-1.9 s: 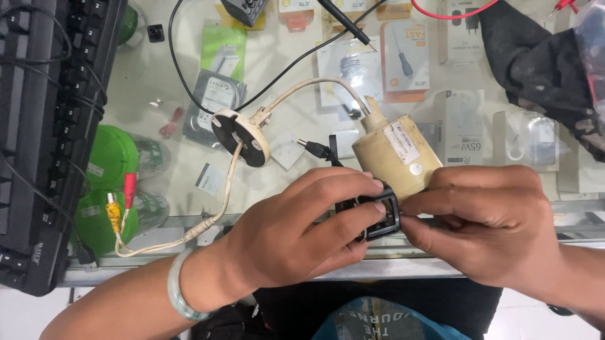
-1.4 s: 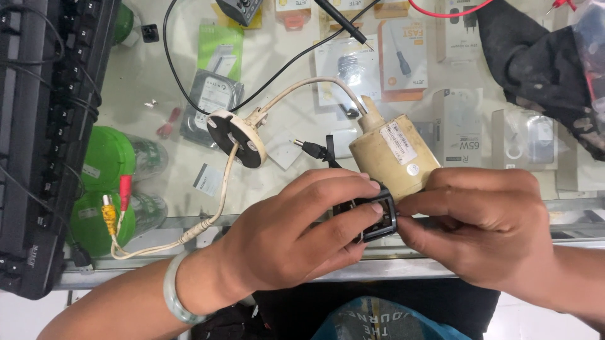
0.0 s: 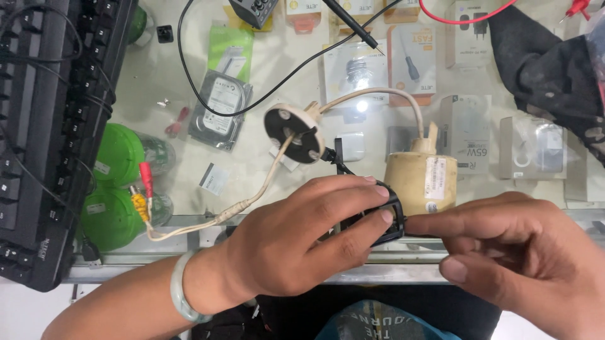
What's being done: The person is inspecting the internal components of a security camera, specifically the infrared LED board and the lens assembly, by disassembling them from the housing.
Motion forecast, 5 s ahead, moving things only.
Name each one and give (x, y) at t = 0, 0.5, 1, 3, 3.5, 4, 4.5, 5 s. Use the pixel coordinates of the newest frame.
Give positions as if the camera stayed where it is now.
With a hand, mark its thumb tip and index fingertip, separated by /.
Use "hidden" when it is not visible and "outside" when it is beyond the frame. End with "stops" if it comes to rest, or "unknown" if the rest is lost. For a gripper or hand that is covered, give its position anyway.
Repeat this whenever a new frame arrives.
beige security camera housing with mount and cable: (422, 183) (417, 183) (416, 188) hidden hidden (407, 146) (394, 193) (398, 198)
black plastic camera bracket: (386, 216) (369, 204) (369, 209) (289, 221) (276, 190) (310, 163) (326, 178) (332, 184)
camera LED board and lens assembly: hidden hidden hidden (264, 217) (249, 185) (286, 158) (303, 172) (308, 176)
left hand: (371, 235)/(388, 211) (363, 207)/(370, 199) (358, 210)/(367, 203) (245, 232)/(292, 168) (237, 205)/(267, 142) (288, 179)/(310, 126) (307, 191)/(327, 141) (312, 202)/(332, 151)
right hand: (442, 258)/(405, 224) (449, 269)/(384, 208) (433, 298)/(394, 212) unknown

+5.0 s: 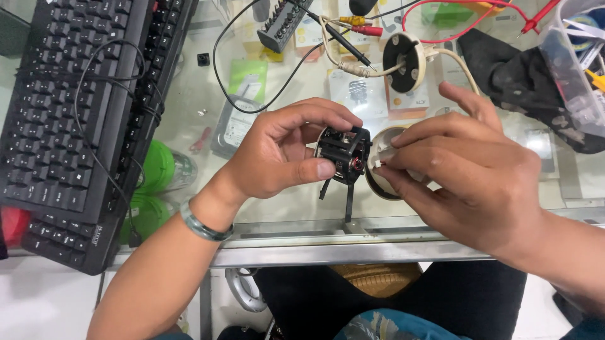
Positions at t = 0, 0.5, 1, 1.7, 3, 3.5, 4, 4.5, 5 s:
beige security camera housing with mount and cable: (399, 162) (393, 170) (401, 169) (389, 165) (368, 180) (363, 183) (371, 180) (391, 185) (391, 185)
black plastic camera bracket: (347, 154) (351, 156) (340, 140) (346, 144) (363, 167) (361, 170) (365, 163) (362, 144) (431, 82)
camera LED board and lens assembly: (329, 149) (332, 152) (321, 136) (331, 140) (345, 173) (342, 175) (341, 167) (340, 148) (320, 109)
left hand: (333, 168)/(346, 129) (335, 170)/(349, 134) (324, 154)/(335, 116) (337, 163)/(345, 123) (353, 191)/(362, 160) (350, 195)/(362, 164) (354, 188)/(362, 153) (354, 168)/(357, 126) (326, 134)/(323, 79)
right hand: (378, 162)/(399, 171) (385, 167)/(385, 167) (382, 171)/(399, 158) (382, 157)/(380, 152) (382, 171)/(387, 175) (388, 177)/(392, 177) (394, 164)/(396, 165) (363, 179)/(368, 117) (418, 116)/(445, 52)

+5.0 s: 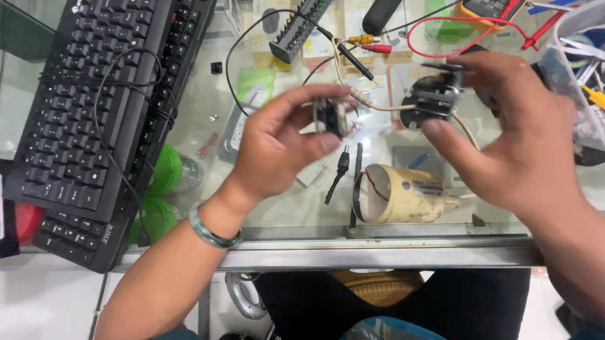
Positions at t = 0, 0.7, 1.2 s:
beige security camera housing with mount and cable: (401, 195) (381, 207) (379, 215)
camera LED board and lens assembly: (332, 117) (327, 118) (342, 139)
left hand: (337, 141)/(335, 89) (319, 143)/(328, 88) (340, 169)/(338, 111)
right hand: (424, 126)/(450, 67) (363, 180)/(374, 173) (366, 196)/(362, 196)

